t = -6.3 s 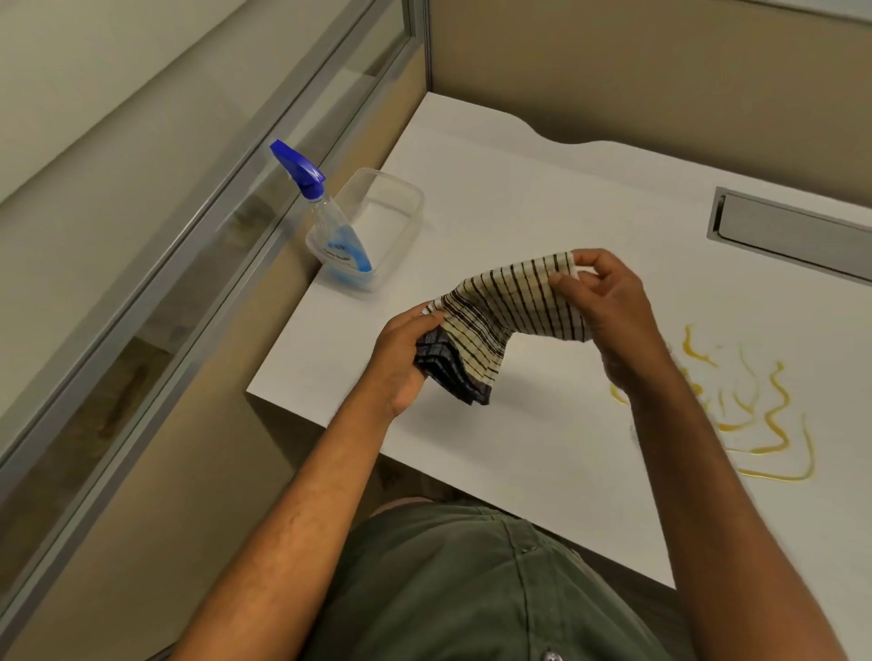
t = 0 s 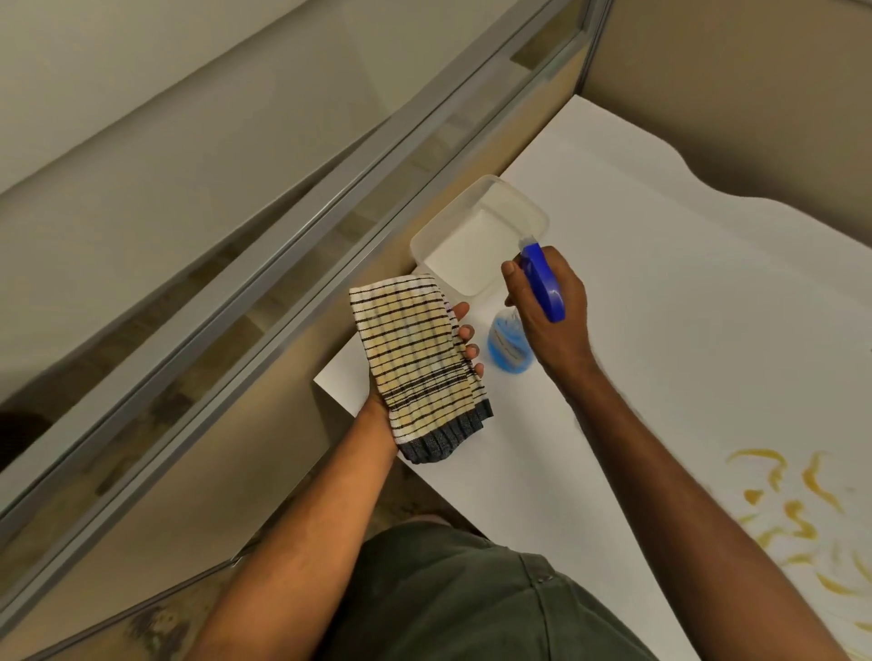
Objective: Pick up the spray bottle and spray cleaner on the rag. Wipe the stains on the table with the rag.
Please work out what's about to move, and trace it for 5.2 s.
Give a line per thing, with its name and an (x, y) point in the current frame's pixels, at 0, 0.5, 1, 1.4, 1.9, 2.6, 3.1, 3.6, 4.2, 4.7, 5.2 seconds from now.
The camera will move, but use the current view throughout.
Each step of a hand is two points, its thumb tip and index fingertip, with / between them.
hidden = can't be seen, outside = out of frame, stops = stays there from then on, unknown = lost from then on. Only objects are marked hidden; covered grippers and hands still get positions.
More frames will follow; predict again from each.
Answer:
checked rag with dark border: hidden hidden (562, 479) (732, 598) outside (732, 529) (759, 488) (750, 517) (821, 436) (728, 571) (790, 486)
clear spray bottle with blue trigger head: hidden (525, 315) (501, 317) stops

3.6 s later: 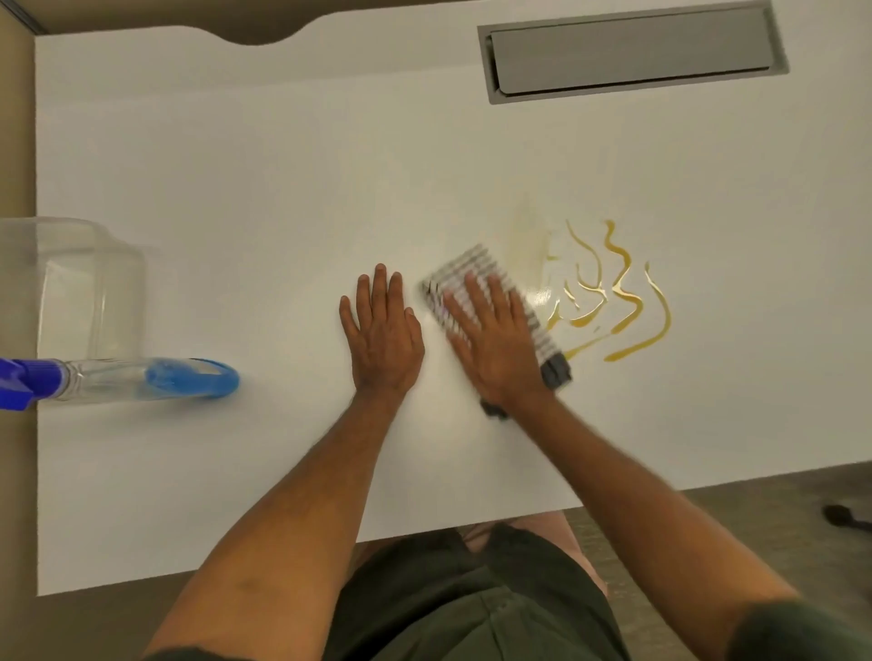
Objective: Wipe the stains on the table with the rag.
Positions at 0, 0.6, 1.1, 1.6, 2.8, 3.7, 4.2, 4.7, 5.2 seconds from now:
checked rag with dark border: (493, 328) (497, 213) (508, 385) (502, 277) (538, 341) (641, 281) (666, 275) (638, 357) (545, 306)
left hand: (402, 311)/(385, 276) (403, 309)/(386, 276) (409, 311)/(386, 277) (408, 310)/(387, 277) (416, 317)/(397, 282) (457, 306)/(429, 273) stops
right hand: (458, 331)/(456, 291) (463, 205)/(463, 168) (470, 384)/(460, 343) (467, 274)/(466, 237) (505, 340)/(493, 304) (591, 270)/(599, 235) (631, 254)/(643, 222) (606, 340)/(609, 302) (507, 303)/(509, 265)

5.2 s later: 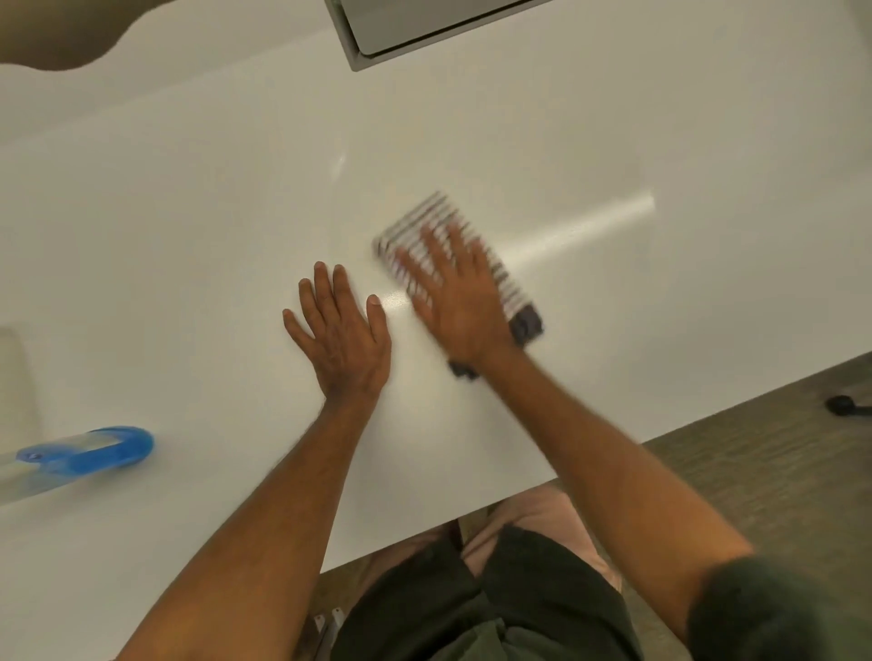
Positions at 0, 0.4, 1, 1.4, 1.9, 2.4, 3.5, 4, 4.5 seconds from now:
checked rag with dark border: (456, 284) (628, 228) (476, 319) (465, 141) (476, 245) (433, 382) (495, 305) (481, 96) (448, 202)
left hand: (363, 301)/(328, 275) (364, 302)/(328, 275) (338, 299)/(308, 275) (304, 299)/(266, 272) (288, 300)/(262, 272) (282, 300)/(259, 272) (332, 303)/(290, 278) (332, 300)/(289, 276) (320, 306)/(287, 277)
right hand: (414, 290)/(408, 248) (585, 214)/(594, 177) (433, 328)/(418, 290) (419, 133)/(421, 91) (431, 234)/(420, 195) (392, 397)/(373, 358) (472, 316)/(452, 278) (435, 90)/(432, 49) (404, 202)/(385, 168)

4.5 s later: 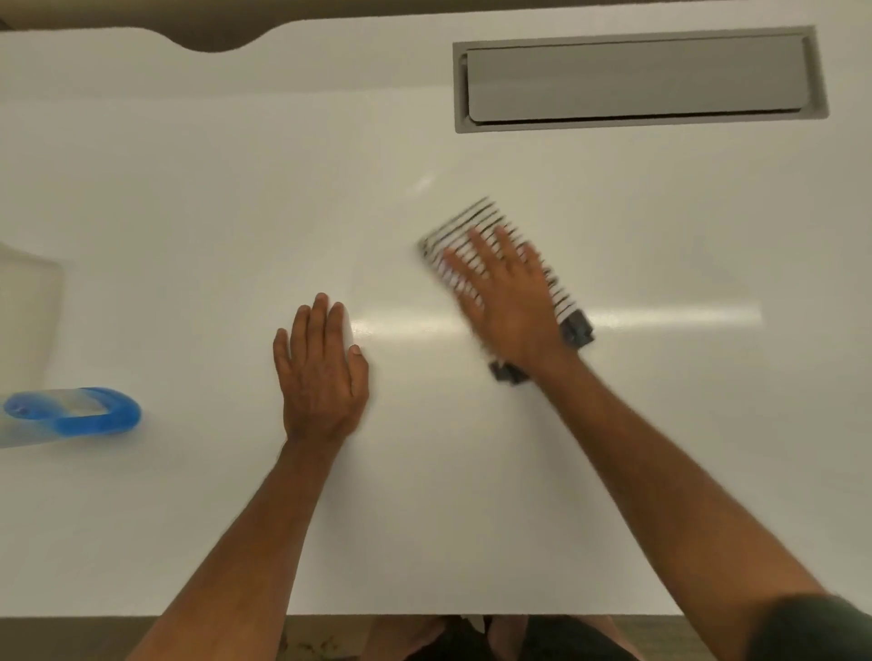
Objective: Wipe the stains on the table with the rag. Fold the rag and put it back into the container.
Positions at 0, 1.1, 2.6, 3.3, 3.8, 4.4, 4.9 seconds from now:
checked rag with dark border: (504, 289) (416, 409) (701, 289) (478, 405) (502, 450) (416, 454) (389, 412)
left hand: (343, 347)/(323, 308) (292, 380)/(272, 338) (346, 353)/(321, 311) (340, 356)/(323, 316) (362, 406)/(342, 372) (319, 424)/(328, 408) (292, 424)/(312, 409)
right hand: (460, 275)/(454, 236) (371, 413)/(365, 368) (657, 254)/(685, 221) (436, 411)/(425, 367) (445, 448)/(442, 401) (434, 413)/(387, 411) (439, 347)/(387, 344)

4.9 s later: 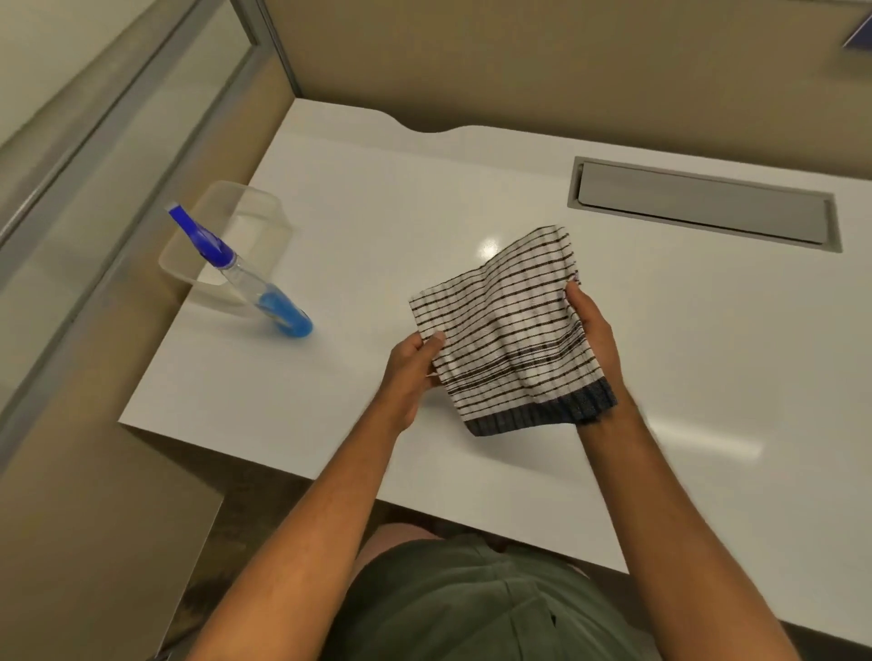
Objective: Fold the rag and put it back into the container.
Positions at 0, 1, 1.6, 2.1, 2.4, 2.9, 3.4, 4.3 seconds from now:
checked rag with dark border: (514, 334) (411, 291) (365, 302) (373, 306) (358, 267) (312, 136) (192, 131) (237, 240)
left hand: (443, 335)/(451, 335) (363, 272)/(386, 274) (331, 265)/(350, 269) (352, 266)/(363, 266) (334, 235)/(336, 232) (265, 126)/(242, 108) (152, 143)/(152, 135) (228, 252)/(208, 247)
right hand: (564, 288)/(536, 280) (427, 270)/(402, 249) (410, 307)/(388, 309) (420, 277)/(407, 270) (364, 268)/(381, 249) (327, 131)/(338, 114) (219, 123)/(214, 114) (246, 217)/(254, 202)

